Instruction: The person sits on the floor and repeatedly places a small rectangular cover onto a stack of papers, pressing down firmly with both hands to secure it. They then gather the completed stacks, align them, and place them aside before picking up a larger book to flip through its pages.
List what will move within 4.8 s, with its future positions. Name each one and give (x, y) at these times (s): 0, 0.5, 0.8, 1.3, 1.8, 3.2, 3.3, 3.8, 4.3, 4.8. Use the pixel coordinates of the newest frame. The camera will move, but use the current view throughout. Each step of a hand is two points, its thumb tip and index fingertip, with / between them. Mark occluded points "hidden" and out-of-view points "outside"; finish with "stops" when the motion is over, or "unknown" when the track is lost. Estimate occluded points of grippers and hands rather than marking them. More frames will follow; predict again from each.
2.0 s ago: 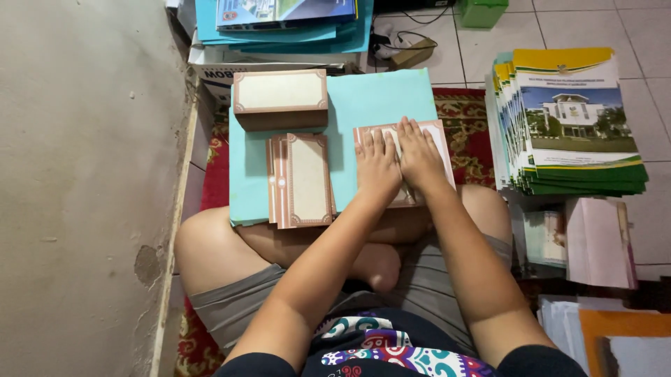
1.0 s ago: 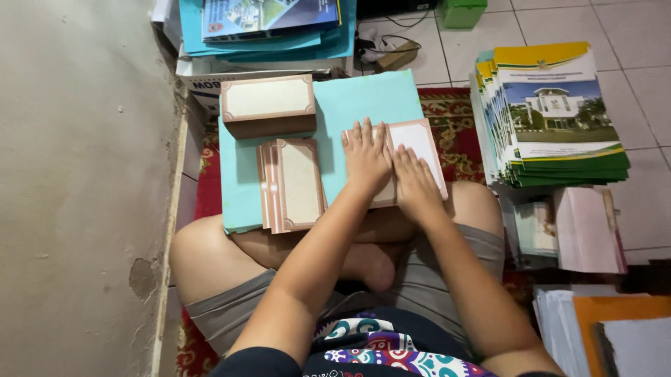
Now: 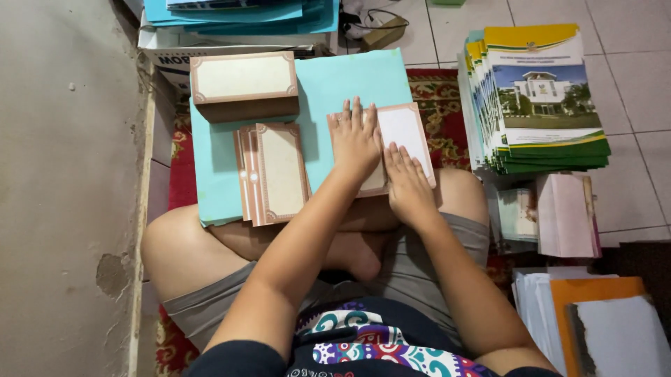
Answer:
brown-bordered folding card: (356, 155) (356, 156) (355, 154) (356, 154) (356, 151) (278, 166) stops
brown-bordered folding card: hidden hidden hidden hidden hidden (377, 151) (376, 148) (363, 149) (365, 153) (356, 151)
stack of unfolded brown-bordered cards: (403, 146) (403, 146) (403, 146) (403, 146) (403, 146) hidden hidden (359, 156) (401, 146) (401, 146)
left hand: (378, 132)/(371, 108) (376, 140)/(369, 116) (375, 126)/(362, 104) (381, 175)/(371, 145) (382, 186)/(387, 162) (384, 171)/(381, 141) (384, 171)/(381, 140) (374, 147)/(378, 141) (375, 150)/(373, 138) (371, 157)/(369, 133)
right hand: (391, 180)/(384, 150) (381, 153)/(378, 123) (392, 179)/(383, 147) (376, 141)/(373, 113) (398, 148)/(386, 129) (403, 154)/(406, 145) (413, 157)/(422, 146) (379, 177)/(377, 148) (404, 156)/(407, 128) (386, 170)/(373, 144)

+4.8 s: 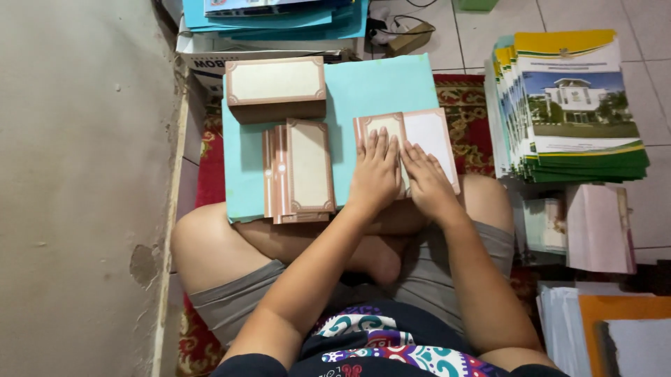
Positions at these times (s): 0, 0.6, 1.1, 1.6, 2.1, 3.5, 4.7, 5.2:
brown-bordered folding card: (382, 157) (381, 159) (384, 159) (379, 160) (380, 159) (382, 159) (306, 170) (310, 169)
left hand: (397, 163)/(396, 140) (405, 142)/(403, 118) (401, 159)/(395, 133) (402, 151)/(394, 127) (398, 144)/(388, 116) (406, 212)/(416, 180) (367, 213)/(361, 184) (415, 185)/(408, 152)
right hand: (411, 177)/(399, 150) (418, 187)/(410, 155) (406, 143)/(400, 116) (411, 178)/(405, 148) (415, 189)/(405, 155) (433, 183)/(423, 174) (444, 172)/(449, 161) (440, 178)/(458, 158)

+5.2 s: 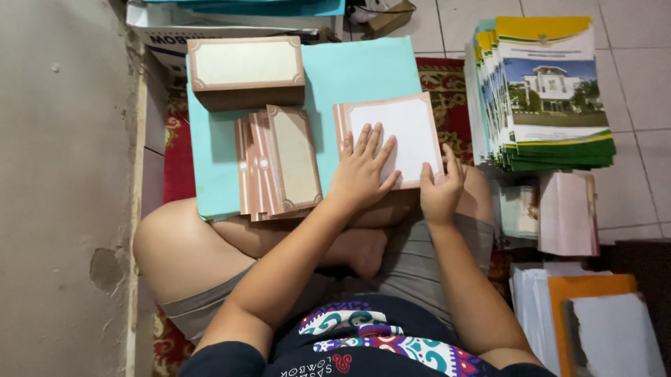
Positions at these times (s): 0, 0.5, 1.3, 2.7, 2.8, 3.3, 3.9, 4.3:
brown-bordered folding card: (390, 142) (373, 145) (373, 145) (365, 147) stops
stack of unfolded brown-bordered cards: hidden (368, 148) (410, 142) stops
left hand: (401, 174)/(394, 139) (393, 149)/(389, 138) (369, 150)/(380, 127) (380, 132)/(380, 103) (380, 131)/(379, 103) (380, 134)/(376, 106) stops
right hand: (426, 165)/(445, 146) (398, 179)/(394, 169) (392, 185)/(389, 157) (393, 141)/(382, 109) (395, 152)/(386, 119) (391, 144)/(385, 112) (393, 172)/(384, 137) (385, 140)/(380, 109)

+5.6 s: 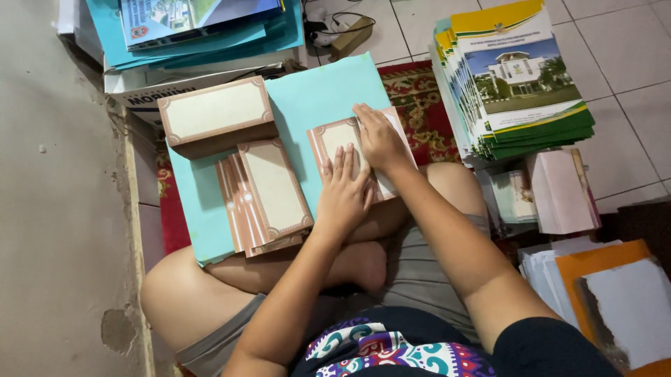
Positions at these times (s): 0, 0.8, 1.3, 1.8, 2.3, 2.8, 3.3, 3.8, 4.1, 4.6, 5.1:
brown-bordered folding card: (342, 161) (350, 155) (334, 168) (337, 195) (255, 195) (262, 193) stops
brown-bordered folding card: hidden hidden hidden (341, 154) (341, 154) (358, 152) (366, 150) (348, 149) (349, 149) (356, 150) (346, 159)
stack of unfolded brown-bordered cards: (389, 151) (389, 151) (389, 151) hidden hidden hidden hidden (338, 165) (339, 164) (385, 147) (385, 147)
left hand: (374, 189)/(369, 161) (387, 188)/(376, 157) (384, 214)/(372, 173) (374, 225)/(379, 200) (318, 231)/(300, 197) (381, 191)/(369, 153) (392, 200)/(373, 159) (358, 175)/(367, 156) (363, 175)/(364, 162) (354, 171)/(354, 175) (348, 179)/(347, 151)
right hand: (364, 128)/(352, 110) (355, 134)/(346, 114) (349, 132)/(351, 112) (358, 126)/(358, 111) (354, 128)/(356, 116) (364, 124)/(357, 115) (400, 151)/(406, 134) (366, 169)/(351, 151) (371, 168)/(357, 153) (373, 156)/(367, 134) (369, 170)/(356, 143)

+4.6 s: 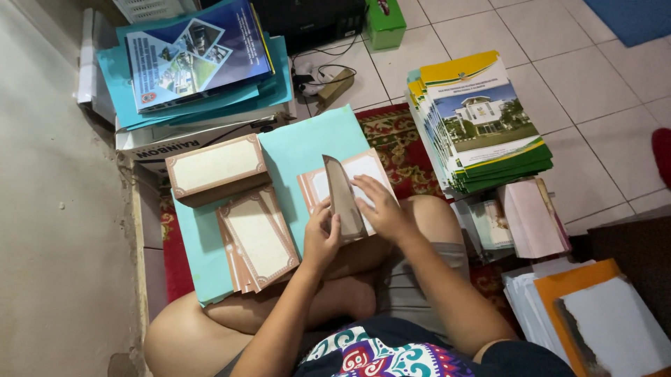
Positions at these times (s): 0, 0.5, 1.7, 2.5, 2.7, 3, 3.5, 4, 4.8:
left hand: (340, 214)/(341, 217) (336, 220)/(334, 197) (340, 202)/(330, 175) (338, 203)/(331, 175) (341, 192)/(339, 167) (338, 183)/(338, 162) (340, 200)/(330, 176) (339, 200)/(329, 175) (346, 181)/(339, 159)
right hand: (357, 200)/(351, 181) (355, 211)/(342, 188) (347, 206)/(336, 182) (346, 206)/(340, 181) (349, 200)/(342, 175) (362, 220)/(350, 193) (341, 184)/(335, 162) (352, 214)/(341, 190) (361, 223)/(352, 200)

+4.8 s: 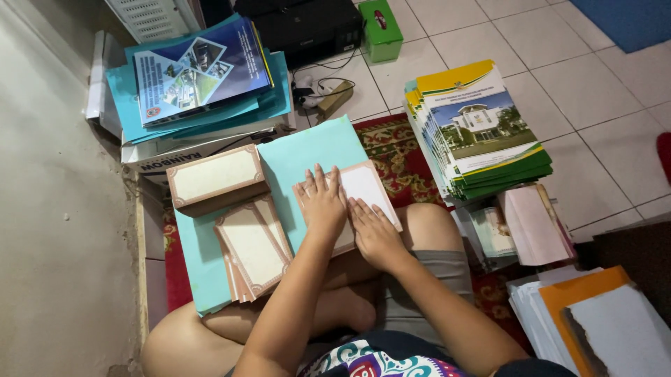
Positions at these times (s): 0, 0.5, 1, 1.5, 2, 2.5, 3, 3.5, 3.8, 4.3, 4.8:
brown-bordered folding card: (325, 216) (325, 216) (325, 217) (327, 217) (325, 215) (325, 216) (325, 215) (324, 217) (325, 216) (325, 217) (305, 230)
left hand: (342, 190)/(334, 170) (344, 217)/(331, 194) (341, 211)/(330, 188) (339, 190)/(331, 170) (343, 215)/(331, 192) (342, 192)/(332, 171) (344, 215)/(330, 190) (341, 202)/(327, 181) (347, 229)/(335, 204) (362, 255)/(357, 225) (325, 270)/(343, 248)
right hand: (357, 233)/(348, 209) (346, 203)/(333, 181) (348, 207)/(331, 184) (359, 223)/(345, 198) (343, 202)/(332, 180) (363, 235)/(351, 211) (343, 199)/(327, 178) (364, 239)/(349, 214) (338, 198)/(325, 176) (352, 172)/(346, 161) (346, 173)/(343, 167)

